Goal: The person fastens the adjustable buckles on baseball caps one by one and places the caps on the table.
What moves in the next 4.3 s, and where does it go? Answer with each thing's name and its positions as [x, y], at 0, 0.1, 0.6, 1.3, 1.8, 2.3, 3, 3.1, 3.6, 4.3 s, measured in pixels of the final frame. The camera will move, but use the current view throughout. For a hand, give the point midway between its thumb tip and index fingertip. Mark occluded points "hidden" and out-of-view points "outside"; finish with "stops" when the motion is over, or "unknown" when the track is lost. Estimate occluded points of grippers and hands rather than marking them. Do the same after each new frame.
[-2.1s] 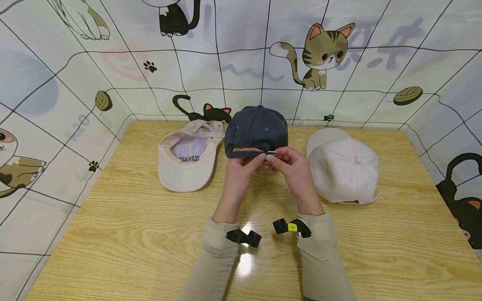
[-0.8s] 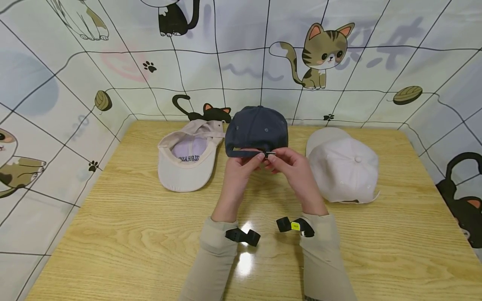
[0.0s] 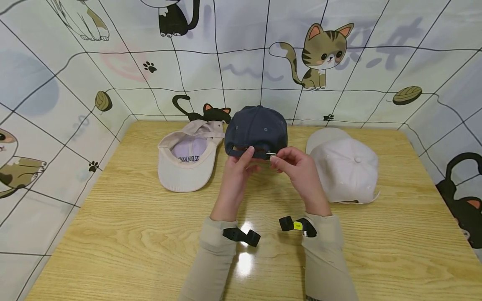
left hand: [256, 146] [252, 145] [243, 141] [267, 150] [271, 162] [268, 161] [269, 160] [269, 160] [270, 161] [268, 164]
right hand: [277, 159] [277, 159] [276, 158] [276, 157] [272, 160] [268, 163] [269, 163] [269, 164] [270, 161] [273, 156]

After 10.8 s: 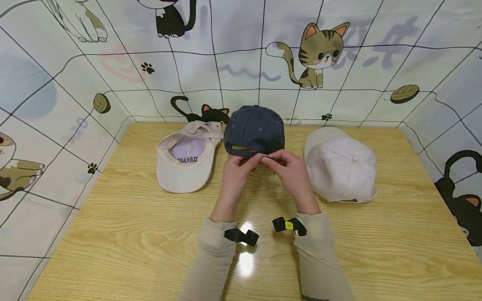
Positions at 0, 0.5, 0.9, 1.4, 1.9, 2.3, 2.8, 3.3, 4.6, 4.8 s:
left hand: [263, 155] [263, 154] [253, 153] [232, 140] [241, 142] [266, 155] [265, 160] stops

